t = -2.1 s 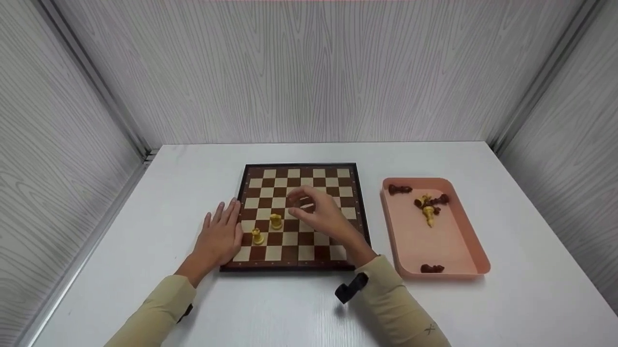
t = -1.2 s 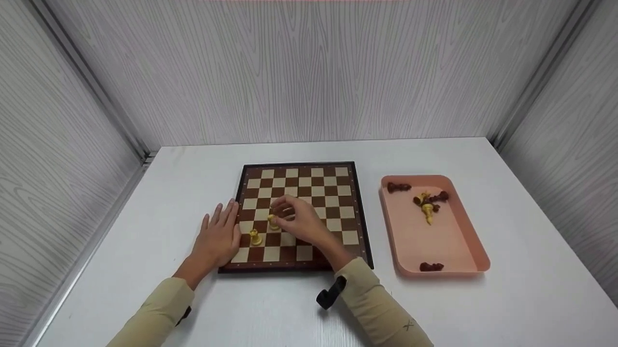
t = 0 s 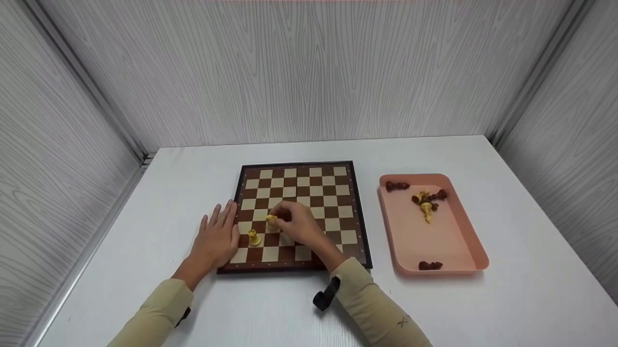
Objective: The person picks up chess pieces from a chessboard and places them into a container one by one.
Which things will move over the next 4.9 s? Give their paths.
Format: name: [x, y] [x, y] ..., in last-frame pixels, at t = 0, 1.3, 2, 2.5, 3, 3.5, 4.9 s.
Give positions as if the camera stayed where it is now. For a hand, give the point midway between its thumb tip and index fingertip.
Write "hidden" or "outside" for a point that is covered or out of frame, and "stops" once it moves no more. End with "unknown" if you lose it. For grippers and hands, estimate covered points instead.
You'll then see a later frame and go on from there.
yellow chess knight: [272, 223] [283, 211] [300, 202] [329, 186] [363, 178] [377, 178] [410, 190]
right hand: [266, 214] [278, 202] [296, 193] [324, 179] [359, 169] [374, 169] [407, 180]

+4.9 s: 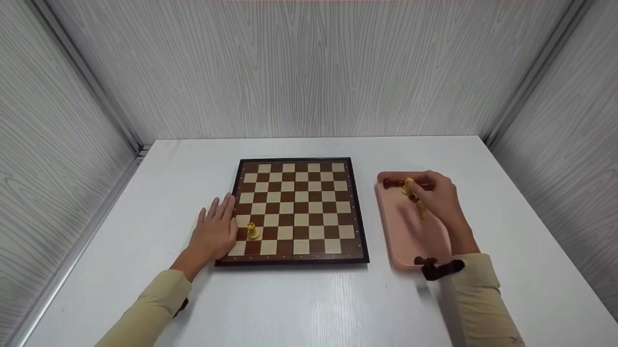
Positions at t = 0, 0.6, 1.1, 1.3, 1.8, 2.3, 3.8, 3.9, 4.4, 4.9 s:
yellow chess knight: [408, 187] [402, 223] stops
right hand: [405, 177] [403, 176] [388, 176] [377, 175] [349, 177] [321, 187] [257, 210] [256, 213] [250, 221] [246, 223]

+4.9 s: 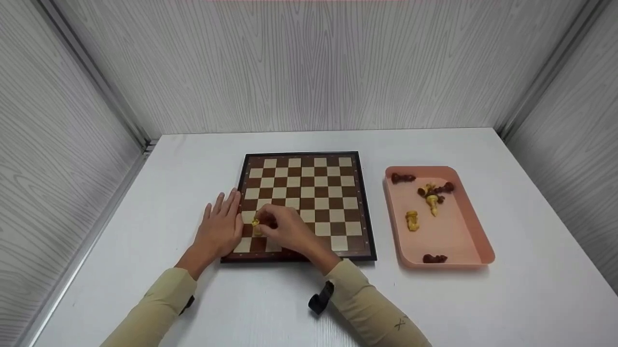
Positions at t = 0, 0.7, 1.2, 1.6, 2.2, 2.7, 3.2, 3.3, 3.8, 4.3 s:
yellow chess rook: [257, 227] [258, 227] [260, 217] [271, 211] [295, 193] [322, 180] [347, 171] [353, 169] [381, 167] [402, 169]
right hand: [251, 220] [252, 218] [254, 211] [266, 204] [291, 186] [318, 172] [346, 162] [351, 161] [379, 159] [401, 161]

